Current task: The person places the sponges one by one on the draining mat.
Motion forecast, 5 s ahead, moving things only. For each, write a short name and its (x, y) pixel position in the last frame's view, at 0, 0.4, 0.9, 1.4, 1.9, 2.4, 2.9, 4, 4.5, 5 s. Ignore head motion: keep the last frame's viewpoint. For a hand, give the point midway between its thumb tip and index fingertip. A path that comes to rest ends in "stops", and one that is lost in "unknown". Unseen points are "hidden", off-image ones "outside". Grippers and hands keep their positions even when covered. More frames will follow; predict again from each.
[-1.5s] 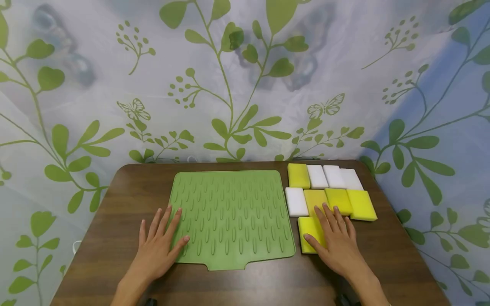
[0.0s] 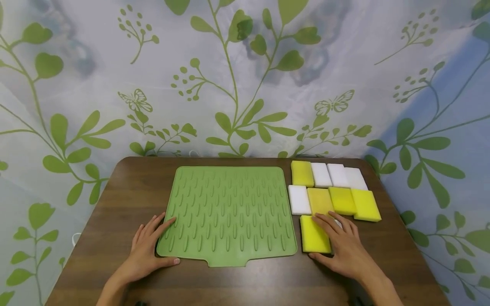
bright yellow sponge: (315, 234) (314, 235) (313, 238) (313, 236) (300, 226) (272, 214) (248, 207) (214, 192) (202, 188) (189, 183)
right hand: (315, 237) (313, 239) (313, 243) (315, 241) (302, 230) (274, 218) (251, 210) (217, 194) (205, 189) (193, 184)

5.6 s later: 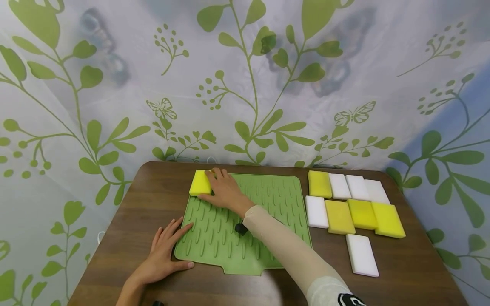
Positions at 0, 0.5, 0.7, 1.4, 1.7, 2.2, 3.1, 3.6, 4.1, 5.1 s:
right hand: (205, 184) (205, 184) (206, 185) (223, 189) (231, 192) (257, 196) (301, 207) (316, 210) (319, 211) (320, 211)

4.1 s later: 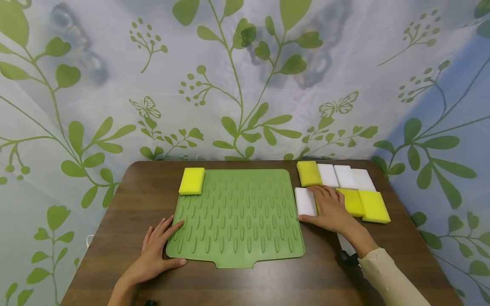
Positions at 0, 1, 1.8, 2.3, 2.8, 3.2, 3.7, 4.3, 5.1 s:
white sponge: (305, 201) (306, 201) (295, 197) (287, 195) (276, 189) (266, 188) (253, 185) (239, 183) (222, 182)
right hand: (307, 203) (309, 203) (298, 198) (290, 195) (278, 191) (268, 189) (256, 186) (240, 184) (224, 183)

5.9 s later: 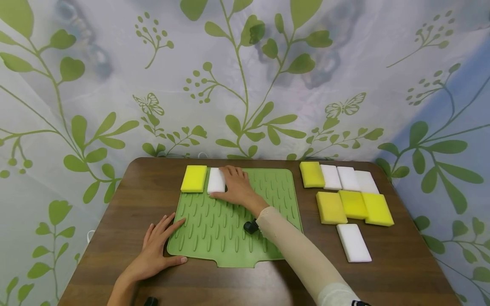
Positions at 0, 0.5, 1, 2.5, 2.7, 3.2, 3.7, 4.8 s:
right hand: (218, 181) (218, 180) (220, 181) (252, 189) (261, 192) (285, 201) (313, 218) (350, 246)

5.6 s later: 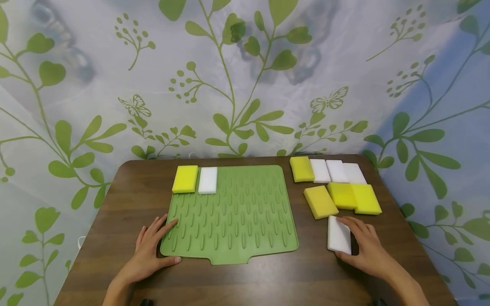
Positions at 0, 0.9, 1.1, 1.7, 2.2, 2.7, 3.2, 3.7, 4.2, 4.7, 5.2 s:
white sponge: (339, 235) (321, 233) (315, 229) (294, 212) (279, 207) (265, 201) (253, 195) (244, 191) (236, 186) (230, 180) (230, 180)
right hand: (340, 237) (322, 235) (315, 231) (295, 216) (281, 209) (266, 204) (254, 197) (245, 193) (238, 188) (232, 183) (231, 182)

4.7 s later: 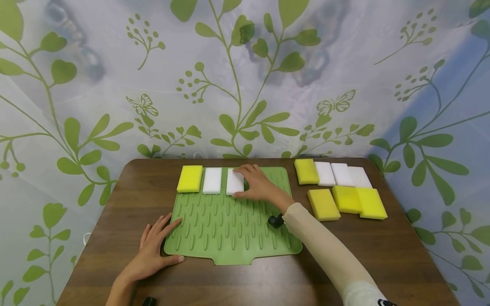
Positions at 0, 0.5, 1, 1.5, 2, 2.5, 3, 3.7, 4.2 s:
right hand: (236, 183) (236, 182) (236, 182) (242, 184) (256, 187) (277, 194) (297, 200) (325, 203) (327, 207)

